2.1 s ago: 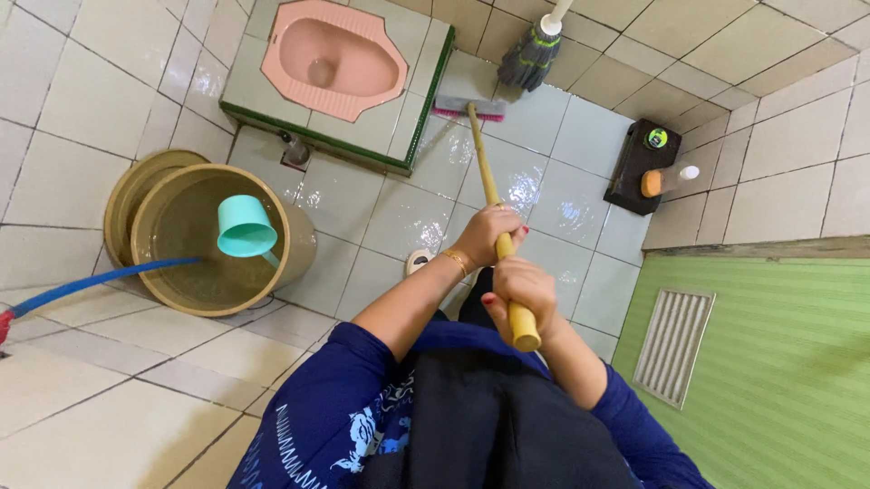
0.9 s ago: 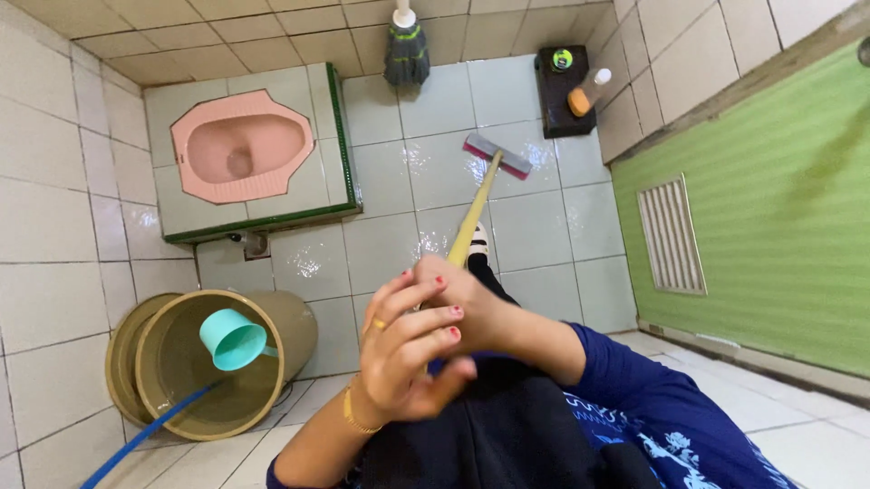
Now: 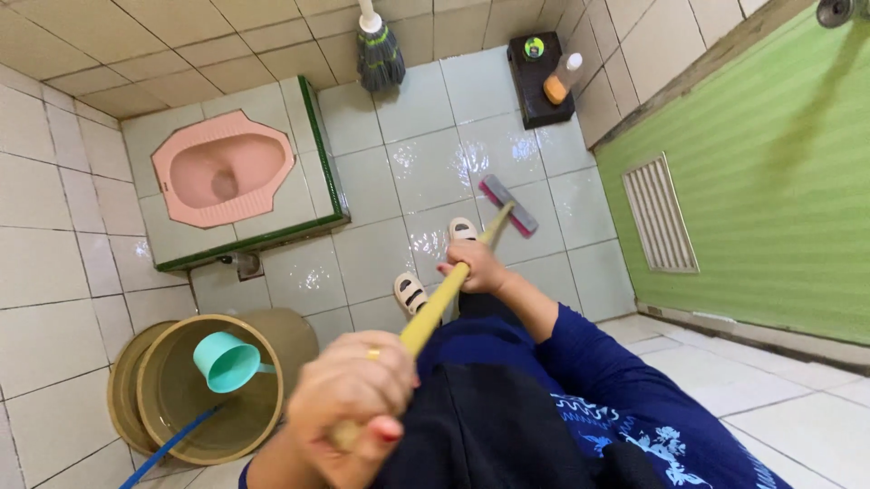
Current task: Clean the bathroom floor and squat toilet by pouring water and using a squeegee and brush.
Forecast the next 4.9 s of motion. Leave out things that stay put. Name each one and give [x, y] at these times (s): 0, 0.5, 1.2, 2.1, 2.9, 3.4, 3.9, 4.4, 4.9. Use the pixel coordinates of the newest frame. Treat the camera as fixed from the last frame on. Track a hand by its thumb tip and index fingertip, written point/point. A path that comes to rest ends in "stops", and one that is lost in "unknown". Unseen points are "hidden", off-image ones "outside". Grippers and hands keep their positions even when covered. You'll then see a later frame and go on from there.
floor scrub brush with long yellow handle: [459, 272] [473, 271] [485, 288] [504, 244] [490, 273] [494, 257] [501, 238] [491, 261] [470, 271]
left hand: [388, 423]/[381, 422] [448, 406]/[432, 418] [484, 413]/[481, 407] [477, 336]/[466, 366] [475, 372]/[457, 395] [478, 348]/[451, 376] [487, 331]/[476, 351] [485, 373]/[468, 392] [459, 395]/[451, 402]
right hand: [436, 268]/[454, 269] [455, 256]/[474, 261] [460, 272]/[480, 280] [478, 231]/[494, 238] [461, 256]/[482, 266] [469, 239]/[484, 250] [476, 224]/[491, 234] [465, 243]/[482, 252] [449, 253]/[467, 260]

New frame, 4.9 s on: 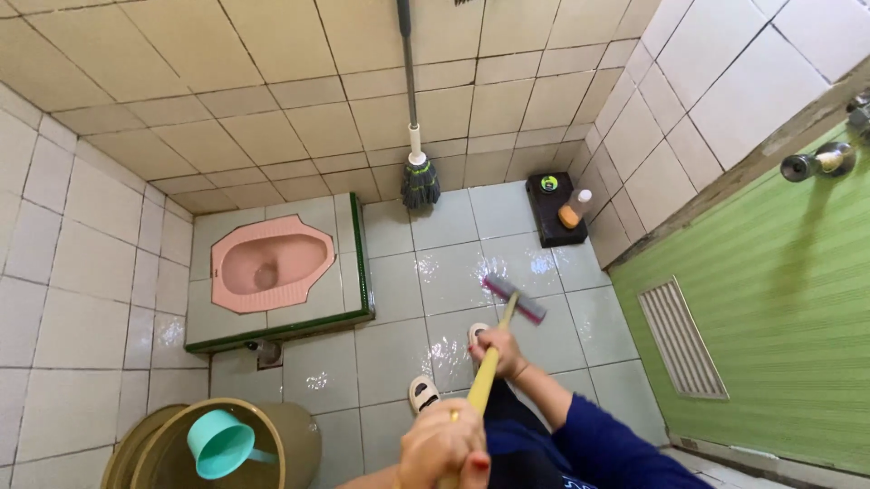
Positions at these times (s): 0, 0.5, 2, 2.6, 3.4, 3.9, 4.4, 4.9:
floor scrub brush with long yellow handle: [491, 357] [476, 349] [484, 302] [492, 312] [501, 307] [509, 315] [514, 330] [489, 339]
left hand: [480, 448]/[470, 465] [471, 431]/[449, 451] [496, 357]/[488, 385] [507, 390]/[491, 413] [495, 374]/[490, 397] [504, 369]/[498, 393] [529, 387]/[517, 417] [490, 388]/[473, 417]
right hand: [470, 344]/[487, 353] [455, 338]/[476, 346] [465, 295]/[483, 300] [474, 301]/[487, 310] [478, 299]/[496, 305] [485, 304]/[500, 314] [487, 318]/[501, 330] [471, 327]/[489, 338]

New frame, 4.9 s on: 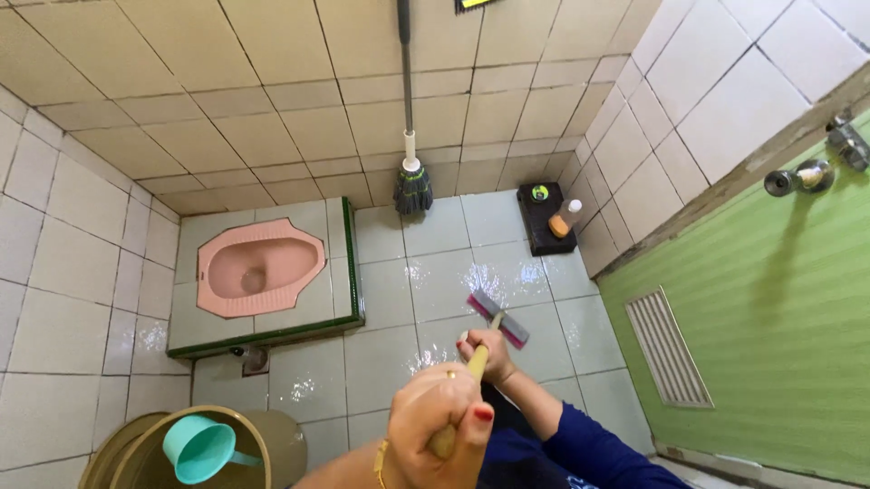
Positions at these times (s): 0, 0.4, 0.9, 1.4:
floor scrub brush with long yellow handle: [481, 353] [472, 326] [449, 323] [451, 345]
left hand: [485, 404]/[466, 435] [445, 381]/[430, 407] [393, 371]/[398, 397] [448, 392]/[414, 409]
right hand: [462, 341]/[481, 352] [465, 316]/[478, 322] [443, 318]/[458, 326] [429, 354]/[451, 361]

